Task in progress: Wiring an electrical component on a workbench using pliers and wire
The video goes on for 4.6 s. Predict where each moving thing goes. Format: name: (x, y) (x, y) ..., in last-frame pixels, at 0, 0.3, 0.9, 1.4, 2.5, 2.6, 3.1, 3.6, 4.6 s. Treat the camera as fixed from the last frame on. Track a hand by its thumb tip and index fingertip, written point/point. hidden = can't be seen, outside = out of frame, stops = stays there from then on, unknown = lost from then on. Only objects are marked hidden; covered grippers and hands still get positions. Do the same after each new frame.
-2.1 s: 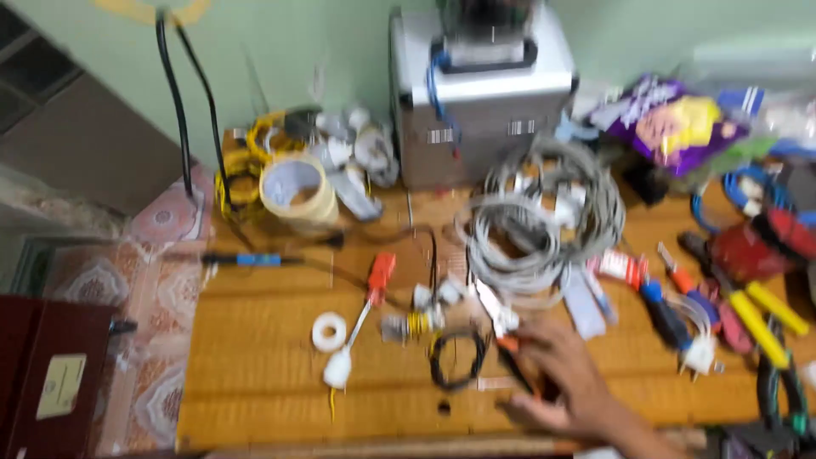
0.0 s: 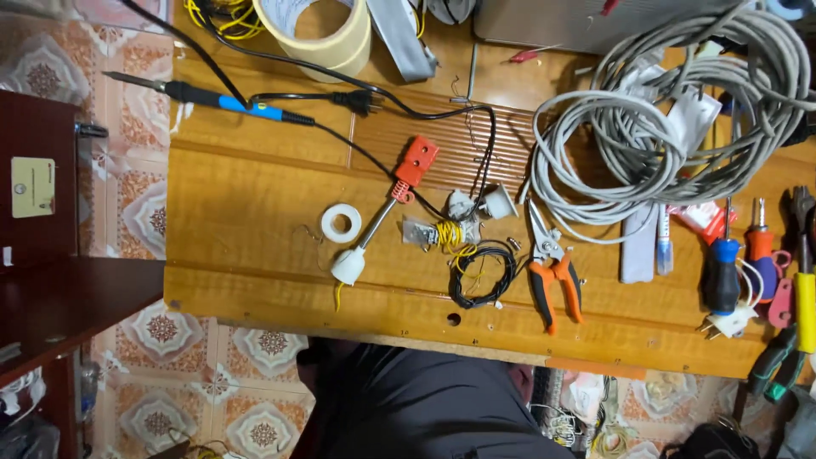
white lamp socket with metal neck and orange plug: (386, 210) (386, 210) (403, 143) (477, 382) (537, 173) (538, 164) (455, 184) (417, 175) (425, 179)

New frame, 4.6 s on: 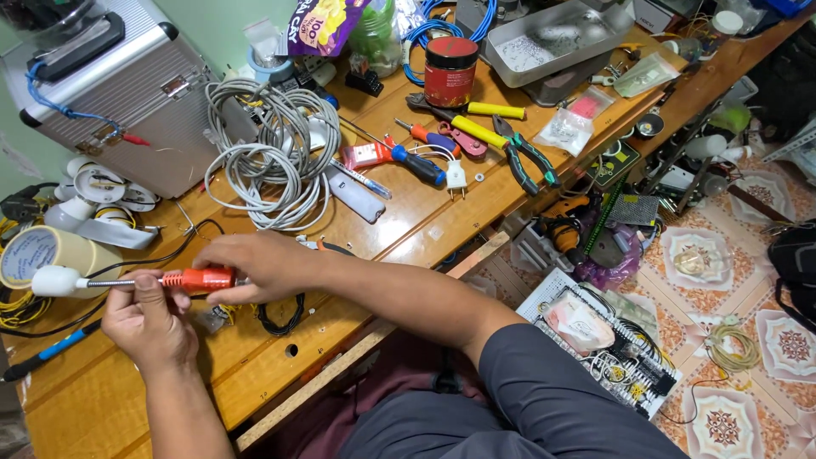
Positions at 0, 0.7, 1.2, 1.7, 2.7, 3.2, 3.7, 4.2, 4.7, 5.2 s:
white lamp socket with metal neck and orange plug: (134, 282) (135, 284) (136, 281) (145, 282) (109, 293) (112, 290) (122, 282) (116, 288) (154, 277) (203, 271)
white plug with short white cord: (455, 176) (455, 176) (455, 176) (455, 176) (454, 180) (454, 183) (428, 131) (391, 136) (378, 150) (378, 150)
left hand: (144, 272)/(157, 279) (142, 282)/(158, 287) (161, 280)/(157, 280) (158, 284)/(152, 275) (170, 277)/(143, 275) (174, 274)/(144, 271) (181, 270)/(151, 264) (170, 276)/(139, 269) (195, 282)/(166, 258) (232, 298)/(222, 264)
right hand: (211, 303)/(198, 270) (214, 318)/(189, 273) (216, 302)/(188, 269) (215, 309)/(192, 279) (361, 179)/(374, 149) (444, 195)/(450, 164) (422, 136)/(418, 109) (388, 141)/(383, 119) (196, 232)/(171, 198) (196, 219)/(180, 192)

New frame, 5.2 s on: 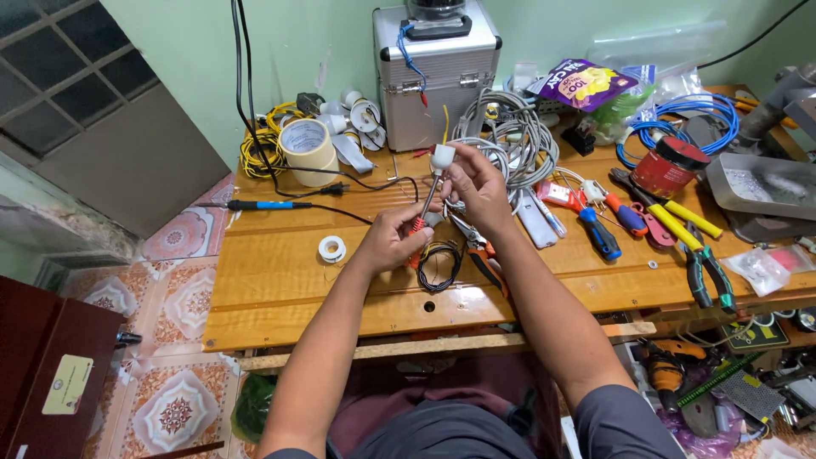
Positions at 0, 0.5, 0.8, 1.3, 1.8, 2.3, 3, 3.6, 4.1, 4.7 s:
white lamp socket with metal neck and orange plug: (426, 205) (433, 218) (431, 216) (428, 214) (419, 206) (413, 204) (391, 186) (346, 184) (362, 188) (377, 188)
left hand: (429, 236)/(436, 208) (429, 241)/(441, 230) (422, 239)/(435, 209) (426, 234)/(434, 218) (415, 204)/(420, 201) (412, 200)/(416, 199) (401, 196)/(401, 191) (356, 178)/(357, 184) (361, 181)/(369, 183) (378, 188)/(388, 180)
right hand: (455, 167)/(450, 144) (450, 171)/(445, 151) (457, 167)/(446, 153) (461, 174)/(446, 156) (441, 219)/(436, 180) (436, 216)/(440, 202) (440, 202)/(444, 176) (403, 230)/(401, 199) (403, 231)/(400, 201) (432, 192)/(428, 183)

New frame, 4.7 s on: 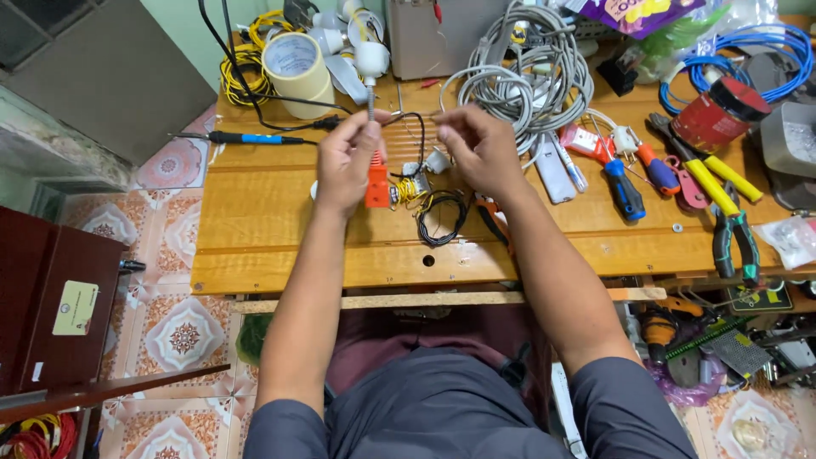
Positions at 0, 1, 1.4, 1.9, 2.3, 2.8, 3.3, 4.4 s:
white lamp socket with metal neck and orange plug: (374, 125) (385, 247) (399, 259) (396, 279) (402, 280) (404, 279) (399, 273) (360, 244)
left hand: (375, 125)/(388, 116) (372, 250)/(378, 246) (392, 254)/(400, 256) (393, 262)/(403, 269) (400, 268)/(406, 275) (401, 275)/(412, 270) (394, 269)/(404, 265) (441, 240)/(438, 223)
right hand: (438, 133)/(434, 122) (474, 231)/(459, 205) (456, 306)/(451, 301) (440, 334)/(433, 328) (448, 310)/(444, 306) (447, 299)/(445, 292) (442, 291)/(447, 288) (446, 223)/(445, 222)

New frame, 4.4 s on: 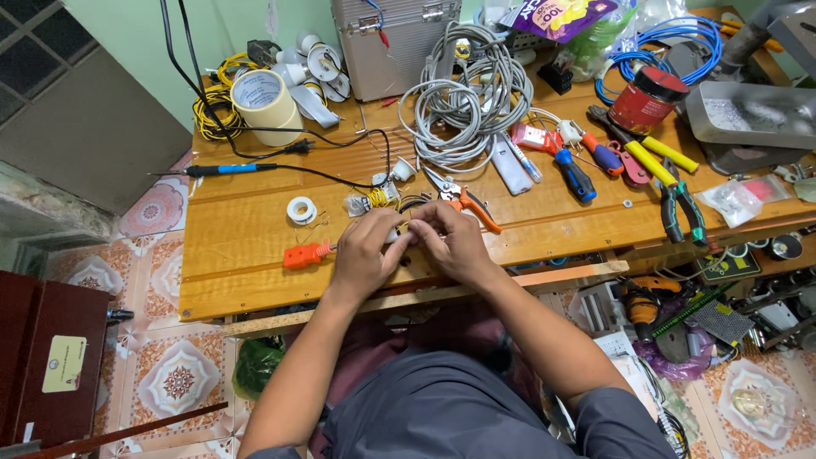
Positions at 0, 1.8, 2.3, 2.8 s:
white lamp socket with metal neck and orange plug: (337, 247) (326, 226) stops
left hand: (411, 235)/(407, 220) (396, 214)/(402, 209) stops

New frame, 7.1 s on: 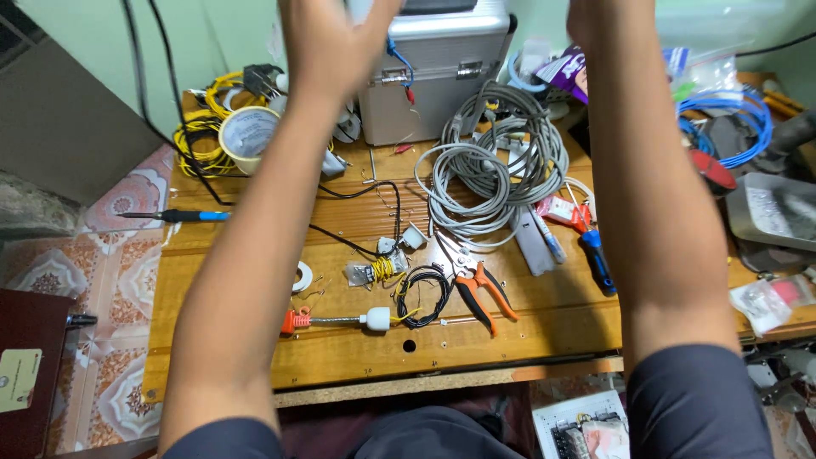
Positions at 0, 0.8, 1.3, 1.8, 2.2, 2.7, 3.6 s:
white lamp socket with metal neck and orange plug: (333, 320) (320, 336) (322, 327) (312, 369) (313, 384) (321, 397) (348, 393)
orange and black handled pliers: (473, 275) (473, 275) (473, 275) (487, 276) (497, 347) (465, 364) (451, 351)
left hand: (393, 5)/outside (408, 344)/(396, 312) (409, 322)/(406, 313) (383, 342)/(391, 333) (386, 353)/(388, 343) (400, 364)/(400, 353) (422, 375)/(426, 374)
right hand: outside/(569, 3) (564, 355)/(561, 336) (504, 335)/(512, 318) (479, 309)/(495, 266) (488, 377)/(467, 340) (450, 405)/(445, 336) (459, 365)/(443, 338)

